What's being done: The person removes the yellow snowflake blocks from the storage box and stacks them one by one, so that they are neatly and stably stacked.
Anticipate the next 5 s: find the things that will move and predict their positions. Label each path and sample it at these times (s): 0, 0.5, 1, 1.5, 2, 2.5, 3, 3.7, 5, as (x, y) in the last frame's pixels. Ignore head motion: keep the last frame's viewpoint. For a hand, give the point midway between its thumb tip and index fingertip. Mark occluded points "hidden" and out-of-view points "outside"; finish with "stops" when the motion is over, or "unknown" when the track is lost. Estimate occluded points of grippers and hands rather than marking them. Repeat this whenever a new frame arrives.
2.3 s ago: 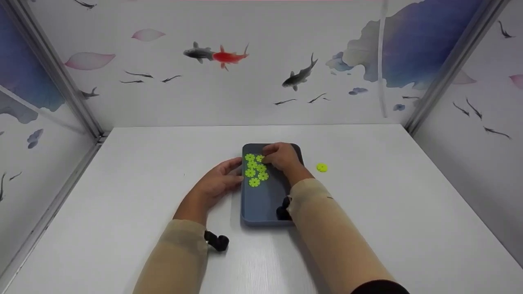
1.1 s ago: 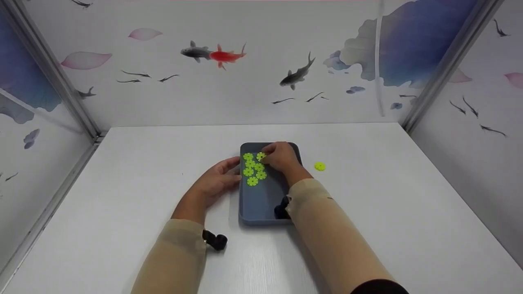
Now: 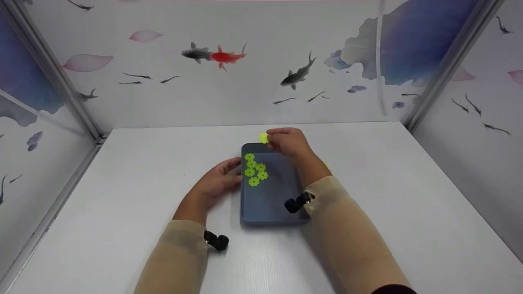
yellow snowflake block: (264, 138) (296, 136) (317, 143) (324, 153) (324, 162) (322, 164) stops
right hand: (272, 136) (303, 134) (323, 141) (331, 151) (332, 158) (331, 160) (331, 160) (330, 152) (283, 149)

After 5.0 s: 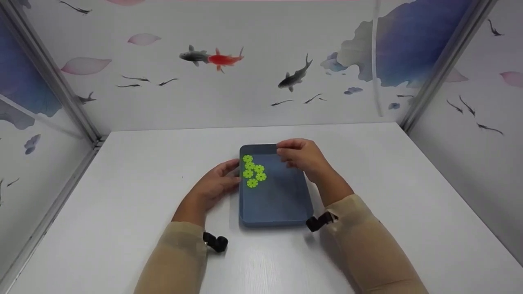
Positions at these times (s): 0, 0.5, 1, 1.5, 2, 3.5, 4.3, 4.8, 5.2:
yellow snowflake block: (259, 169) (259, 169) (259, 169) (259, 169) (259, 168) (263, 164) (260, 150) (272, 144) (297, 146)
right hand: (281, 150) (266, 155) (265, 161) (265, 165) (265, 167) (266, 164) (266, 148) (279, 141) (304, 143)

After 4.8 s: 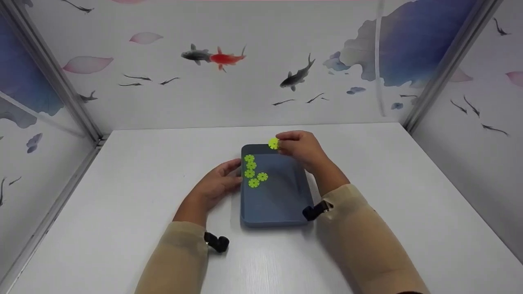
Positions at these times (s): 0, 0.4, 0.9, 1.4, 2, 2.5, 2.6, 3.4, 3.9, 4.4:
yellow snowflake block: (274, 144) (299, 146) (318, 152) (324, 160) (323, 165) stops
right hand: (281, 141) (306, 143) (323, 149) (331, 156) (331, 160) (331, 160) (331, 160) (331, 161) (331, 160) (323, 148)

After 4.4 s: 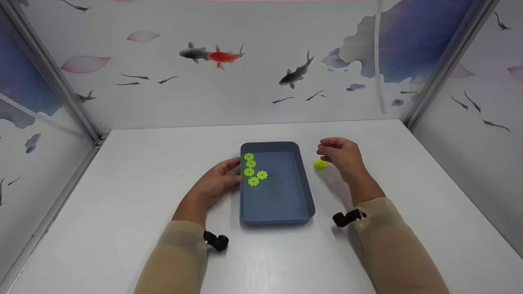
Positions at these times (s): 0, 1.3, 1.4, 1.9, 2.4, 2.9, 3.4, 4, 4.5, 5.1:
yellow snowflake block: (262, 175) (262, 175) (262, 175) (262, 175) (261, 175) (262, 173) (263, 172) (262, 158) (281, 146) (313, 147)
right hand: (323, 145) (265, 158) (265, 160) (266, 169) (266, 172) (266, 173) (266, 172) (267, 155) (289, 144) (320, 144)

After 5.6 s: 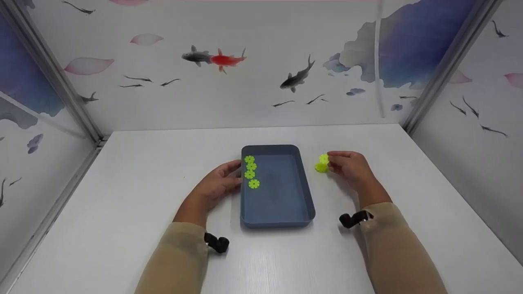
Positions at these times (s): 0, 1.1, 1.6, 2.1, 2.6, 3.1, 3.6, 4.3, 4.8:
right hand: (331, 156) (331, 162) (330, 163) (332, 161) (330, 154) (318, 151) (304, 154) (272, 144) (259, 148)

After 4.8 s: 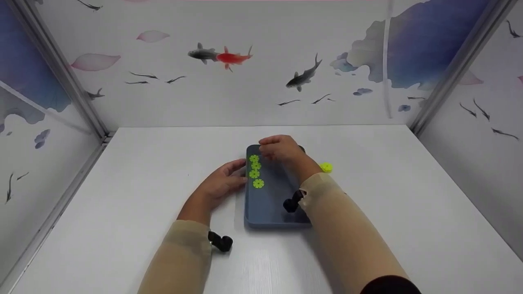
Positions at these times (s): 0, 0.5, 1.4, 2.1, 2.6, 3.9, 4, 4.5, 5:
yellow snowflake block: (254, 158) (254, 158) (254, 161) (254, 160) (254, 159) (269, 141) (275, 141) (305, 143) (322, 149)
right hand: (264, 147) (262, 155) (260, 158) (260, 159) (261, 158) (276, 136) (282, 136) (312, 139) (329, 145)

